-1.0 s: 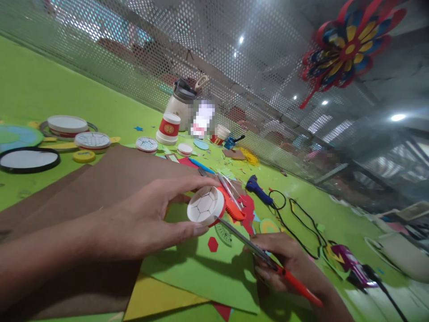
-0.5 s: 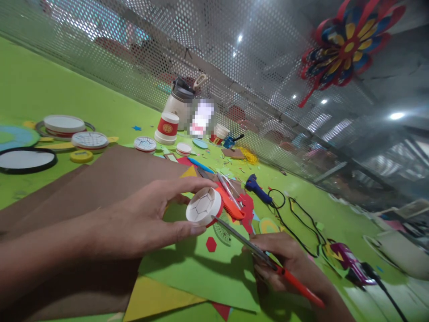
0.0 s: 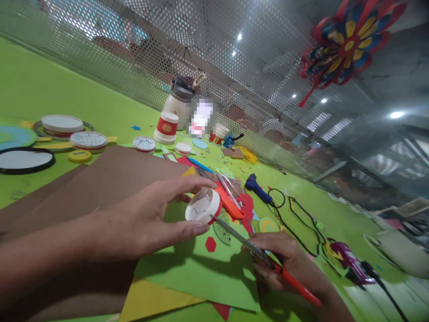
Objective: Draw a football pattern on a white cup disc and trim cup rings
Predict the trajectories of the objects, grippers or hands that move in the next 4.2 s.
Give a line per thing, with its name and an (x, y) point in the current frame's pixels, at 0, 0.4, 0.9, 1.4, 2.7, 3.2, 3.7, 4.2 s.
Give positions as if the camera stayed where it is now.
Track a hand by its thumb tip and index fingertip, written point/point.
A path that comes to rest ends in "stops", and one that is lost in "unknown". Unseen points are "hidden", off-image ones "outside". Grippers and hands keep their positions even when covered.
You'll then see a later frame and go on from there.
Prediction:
left hand: (207, 225)/(216, 193) (209, 219)/(219, 185) (205, 225)/(220, 194) (204, 222)/(219, 192) (191, 229)/(224, 177) (193, 228)/(224, 181) (196, 227)/(225, 182) (198, 226)/(224, 179)
right hand: (259, 270)/(258, 272) (263, 270)/(252, 265) (264, 271)/(254, 267) (265, 271)/(250, 263) (257, 269)/(255, 271) (258, 268)/(258, 271) (261, 267)/(250, 262) (266, 272)/(256, 269)

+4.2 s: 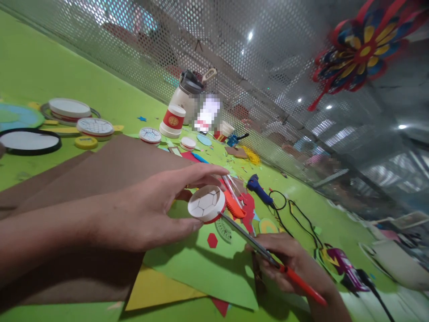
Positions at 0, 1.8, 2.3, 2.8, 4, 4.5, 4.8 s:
white paper cup disc with football pattern and red rim: (206, 204) (207, 205) (207, 205) (207, 206) (204, 201) stops
large scissors with red and yellow handles: (270, 259) (272, 260) (271, 260) (270, 259) (269, 254) (252, 237) (242, 234)
left hand: (203, 220)/(231, 175) (200, 220)/(234, 175) (204, 219)/(230, 171) (207, 218)/(230, 172) (206, 216)/(224, 175) (205, 211)/(222, 172) (206, 216)/(222, 175)
right hand: (265, 271)/(256, 267) (255, 262)/(249, 258) unknown

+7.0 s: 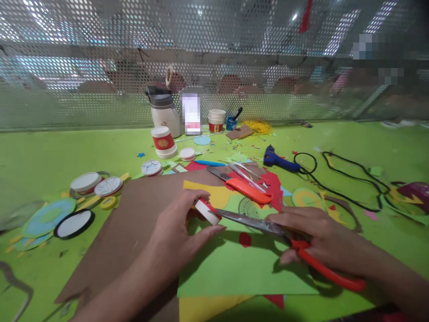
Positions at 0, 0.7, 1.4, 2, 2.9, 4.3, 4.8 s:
white paper cup disc with football pattern and red rim: (208, 211) (208, 211) (209, 211) (209, 212) (211, 211) (206, 207) (206, 202)
large scissors with red and yellow handles: (280, 232) (282, 233) (284, 235) (283, 234) (286, 235) (283, 221) (278, 228)
left hand: (215, 222)/(208, 201) (215, 221)/(209, 201) (214, 219)/(208, 201) (215, 220)/(210, 201) (217, 222)/(210, 200) (218, 216)/(212, 189) (200, 193)/(208, 189)
right hand: (276, 265)/(264, 224) (276, 263)/(264, 225) (277, 254)/(266, 227) (279, 250)/(267, 227) (281, 245)/(267, 230) (282, 228)/(264, 222) (285, 231)/(263, 224)

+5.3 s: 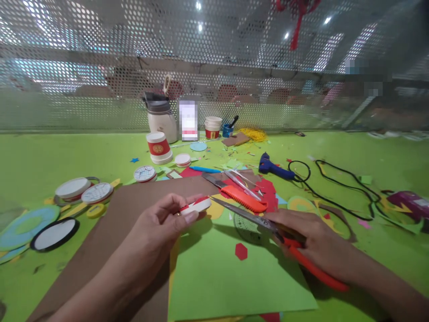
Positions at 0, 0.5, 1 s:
white paper cup disc with football pattern and red rim: (196, 207) (192, 215) (188, 215)
large scissors with red and yellow handles: (273, 228) (270, 233) (277, 239)
left hand: (200, 210)/(185, 216) (211, 226)/(198, 194) (212, 228)/(198, 193)
right hand: (276, 239)/(257, 222) (278, 243)/(258, 225) (287, 251)/(258, 231)

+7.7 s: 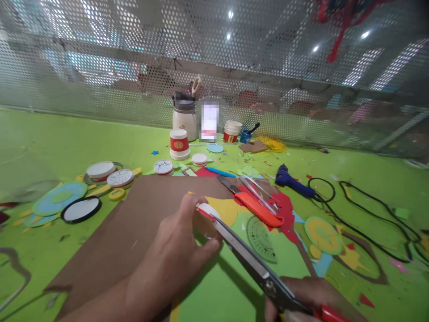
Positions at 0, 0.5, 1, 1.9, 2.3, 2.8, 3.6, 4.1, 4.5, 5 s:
white paper cup disc with football pattern and red rim: (208, 214) (207, 218) (208, 223) (224, 239) (226, 243) (228, 249) (228, 233) (213, 218) (212, 215) (215, 218)
large scissors with red and yellow handles: hidden hidden (320, 221) (248, 224) (248, 224) (248, 224) (268, 235) (267, 230) (293, 245) (298, 247)
left hand: (205, 230)/(204, 206) (217, 224)/(210, 205) (218, 230)/(214, 201) (232, 256)/(235, 221) (233, 256)/(238, 226) (236, 262)/(239, 231) (242, 254)/(232, 222) (232, 229)/(213, 209) (229, 228)/(214, 205) (230, 237)/(216, 210)

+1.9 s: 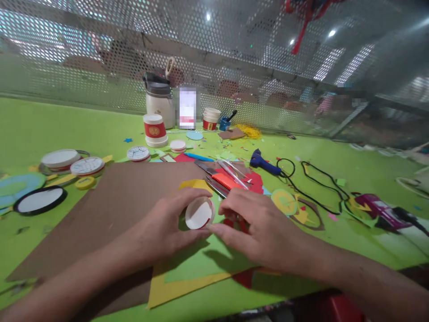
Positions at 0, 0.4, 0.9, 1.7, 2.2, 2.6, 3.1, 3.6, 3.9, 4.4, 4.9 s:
white paper cup disc with football pattern and red rim: (200, 214) (201, 217) (203, 221) (202, 207) (188, 196) (188, 194) (190, 197) (193, 201) (194, 201) (193, 201) (192, 197)
large scissors with red and yellow handles: (227, 199) (227, 199) (227, 199) (238, 206) (239, 205) (257, 210) (261, 213) (257, 216) (257, 216) (258, 217) (264, 206)
left hand: (206, 226)/(209, 198) (207, 226)/(212, 201) (210, 230)/(213, 205) (213, 221)/(206, 198) (205, 203)/(189, 189) (202, 202)/(190, 186) (203, 210)/(192, 190) (206, 214)/(196, 195) (206, 213)/(197, 197) (207, 210)/(197, 194) (203, 210)/(201, 189)
right hand: (211, 224)/(224, 224) (222, 215)/(220, 226) (222, 218)/(226, 226) (247, 210)/(244, 210) (261, 225)/(241, 201) (257, 224)/(242, 207) (276, 226)/(256, 208) (276, 230)/(252, 213) (279, 228)/(252, 212) (280, 228)/(252, 211) (274, 219)/(260, 202)

